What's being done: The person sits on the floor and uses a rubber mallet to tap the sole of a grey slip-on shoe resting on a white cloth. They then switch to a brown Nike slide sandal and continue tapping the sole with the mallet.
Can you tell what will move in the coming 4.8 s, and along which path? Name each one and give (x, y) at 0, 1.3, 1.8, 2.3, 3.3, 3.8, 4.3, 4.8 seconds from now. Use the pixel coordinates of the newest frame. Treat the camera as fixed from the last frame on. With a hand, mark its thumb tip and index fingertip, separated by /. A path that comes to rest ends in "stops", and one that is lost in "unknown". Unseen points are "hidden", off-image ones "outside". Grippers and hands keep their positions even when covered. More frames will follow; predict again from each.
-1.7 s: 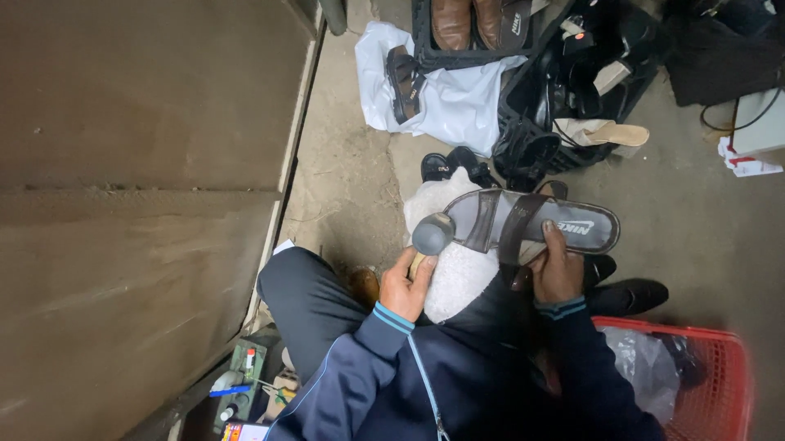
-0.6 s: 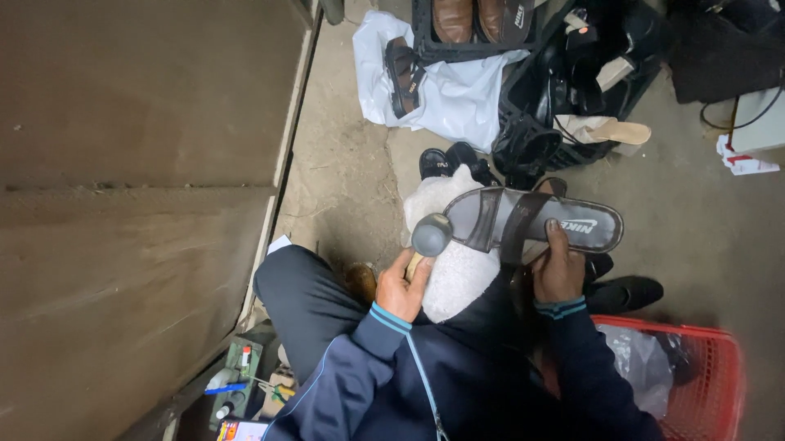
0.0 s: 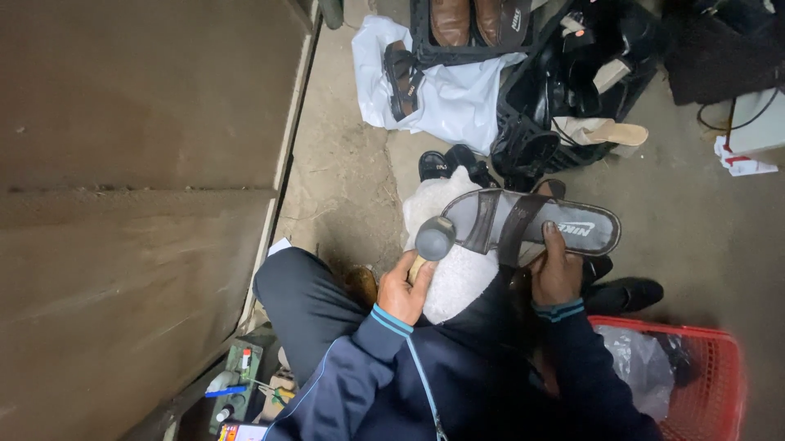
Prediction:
right hand: (549, 228)/(535, 246) (551, 241)/(538, 248) (553, 211)/(533, 222) (550, 225)/(532, 242) (548, 232)/(535, 240) (555, 224)/(540, 222) (552, 223)/(541, 228) (536, 223)/(540, 228)

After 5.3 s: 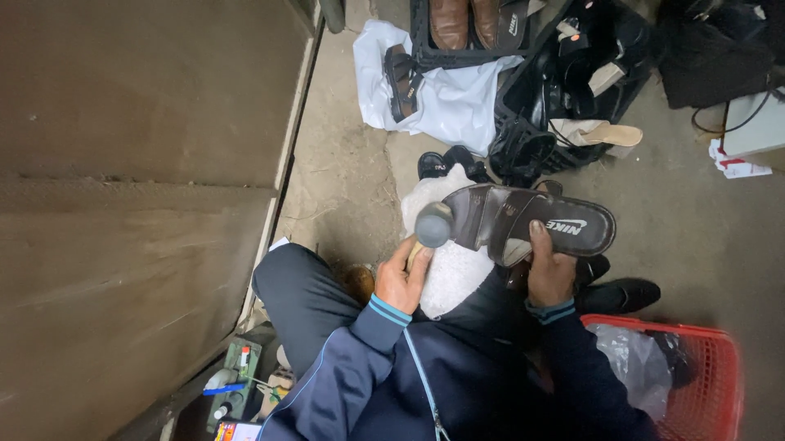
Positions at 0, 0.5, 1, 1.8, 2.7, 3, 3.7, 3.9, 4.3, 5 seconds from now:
rubber mallet with wooden handle: (430, 232) (427, 241) (441, 247) (427, 239) (439, 256) (441, 264) (450, 267) (449, 259) (423, 214) (427, 202)
brown Nike slide sandal: (524, 223) (523, 221) (521, 202) (506, 201) (485, 227) (482, 232) (511, 278) (510, 267) (502, 242) (483, 237)
left hand: (425, 248)/(425, 233) (421, 260)/(420, 243) (435, 267)/(430, 249) (424, 258)/(423, 252) (436, 275)/(428, 257) (437, 284)/(428, 265) (442, 288)/(447, 276) (442, 277)/(441, 284) (427, 228)/(430, 233) (422, 219)/(425, 213)
right hand: (532, 228)/(543, 228) (532, 220)/(544, 220) (531, 196)/(544, 190) (516, 191)/(520, 194) (497, 208)/(532, 178) (505, 205)/(534, 163) (505, 241)/(511, 191) (505, 237)/(506, 187) (495, 228)/(488, 178) (470, 222)/(472, 165)

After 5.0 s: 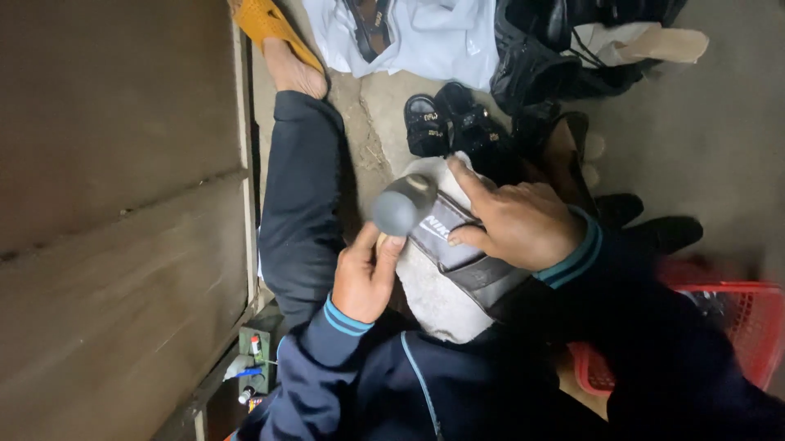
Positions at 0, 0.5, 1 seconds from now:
rubber mallet with wooden handle: (399, 213) (405, 221) (407, 246)
brown Nike slide sandal: (472, 255) (491, 263) (492, 261)
left hand: (393, 239)/(398, 227) (404, 247)/(394, 258) (407, 278)/(400, 291)
right hand: (454, 237)/(454, 154) (515, 276)/(534, 178) (505, 272)/(520, 218)

